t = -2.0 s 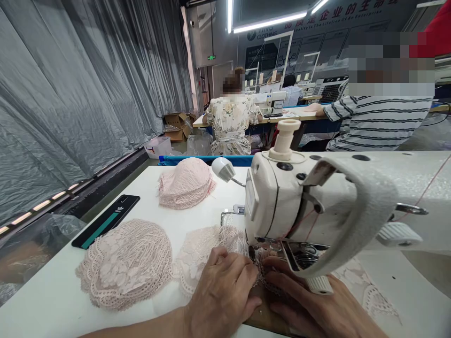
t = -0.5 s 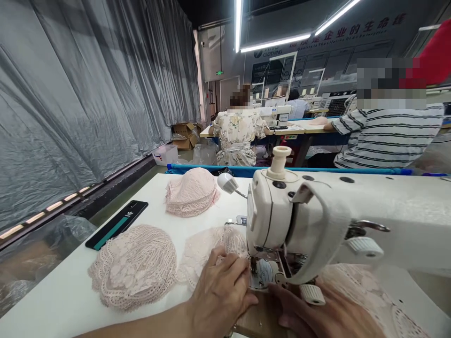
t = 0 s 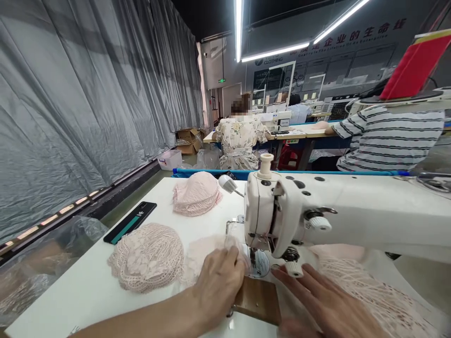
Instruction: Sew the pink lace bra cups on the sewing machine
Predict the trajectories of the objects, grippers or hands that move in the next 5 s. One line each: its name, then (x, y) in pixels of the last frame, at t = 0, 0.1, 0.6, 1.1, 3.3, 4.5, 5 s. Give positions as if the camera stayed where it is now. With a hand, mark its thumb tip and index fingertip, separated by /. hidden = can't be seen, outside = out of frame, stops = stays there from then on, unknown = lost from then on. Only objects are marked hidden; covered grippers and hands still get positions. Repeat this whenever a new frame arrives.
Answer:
pink lace bra cup: (211, 256) (228, 285) (275, 319) (274, 292) (267, 287) (262, 261) (264, 256)
left hand: (233, 281)/(245, 279) (244, 300)/(255, 301) (225, 288)/(252, 287) (240, 275)/(250, 282) (250, 291)/(258, 292) (247, 271)/(253, 269) (250, 280)/(260, 273)
right hand: (285, 326)/(274, 280) (287, 335)/(273, 288) (283, 293)/(273, 288) (283, 275)/(261, 262) unknown

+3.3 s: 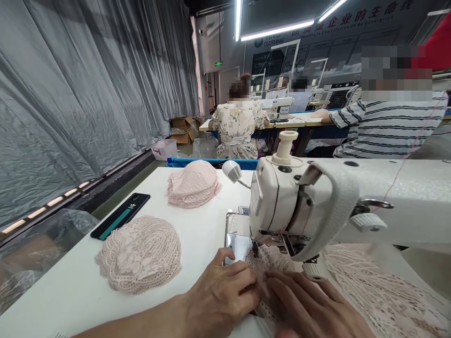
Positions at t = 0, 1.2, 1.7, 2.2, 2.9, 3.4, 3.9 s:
pink lace bra cup: (273, 286) (267, 257) (271, 252) (267, 283) (260, 337) (265, 323) (268, 285)
left hand: (255, 290)/(264, 290) (252, 268)/(258, 265) (257, 280)/(266, 271) unknown

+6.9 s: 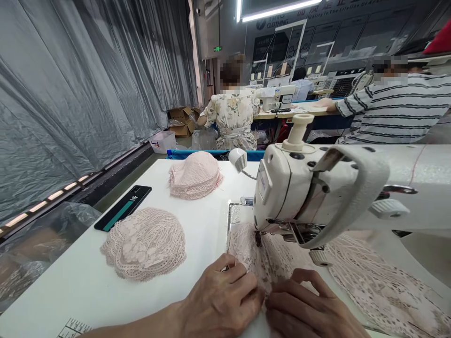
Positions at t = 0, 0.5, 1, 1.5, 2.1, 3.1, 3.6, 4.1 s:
pink lace bra cup: (262, 261) (252, 236) (250, 228) (255, 236) (247, 222) (213, 300) (209, 331) (210, 313)
left hand: (257, 289)/(256, 292) (259, 271)/(259, 265) (261, 271)/(262, 255) (248, 261)/(250, 262) (237, 249)/(244, 248) outside (255, 298)/(269, 275) (237, 270)/(246, 256)
right hand: (281, 316)/(268, 319) (269, 309)/(265, 250) (271, 279)/(266, 240) (278, 298)/(265, 273) (273, 281)/(265, 260) outside/(266, 333) unknown

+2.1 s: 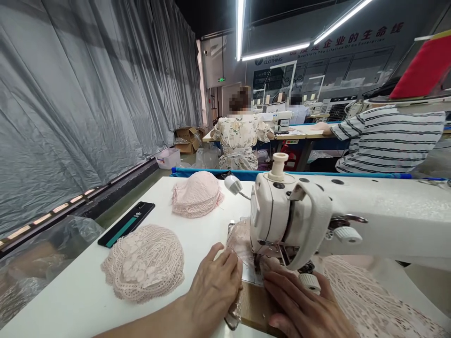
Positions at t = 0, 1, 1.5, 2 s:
pink lace bra cup: (245, 244) (209, 325) outside outside
left hand: (235, 271)/(243, 271) outside (252, 327)/(267, 302) (235, 295)/(244, 280)
right hand: (270, 309)/(263, 286) outside unknown

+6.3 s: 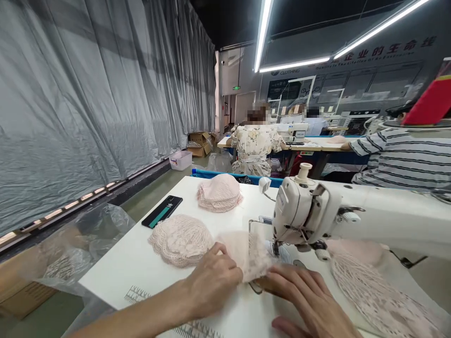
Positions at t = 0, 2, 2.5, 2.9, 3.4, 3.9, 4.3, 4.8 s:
pink lace bra cup: (377, 296) outside hidden hidden outside outside outside outside
right hand: (273, 308)/(264, 277) outside outside outside outside outside outside outside

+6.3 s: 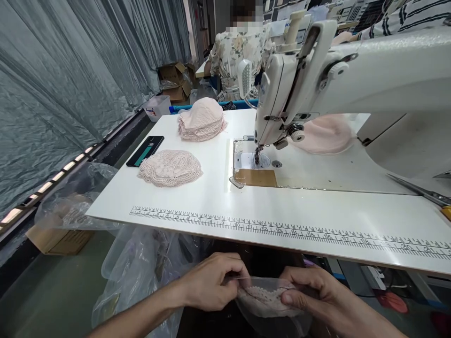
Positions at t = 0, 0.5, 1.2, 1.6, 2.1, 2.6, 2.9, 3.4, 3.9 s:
left hand: (235, 283)/(245, 294) (264, 301)/(262, 302) (272, 306)/(255, 290) (273, 304)/(259, 294) (268, 295)/(253, 286) (255, 313)/(256, 306) (267, 323)/(263, 310) (262, 316)/(261, 305) (277, 313)/(272, 304)
right hand: (277, 289)/(293, 309) (277, 292)/(292, 313) (269, 290)/(284, 312) (268, 289)/(283, 311) (265, 291)/(280, 310) (273, 291)/(286, 310) (272, 299)/(282, 312) (277, 312)/(282, 311) (282, 304)/(301, 319)

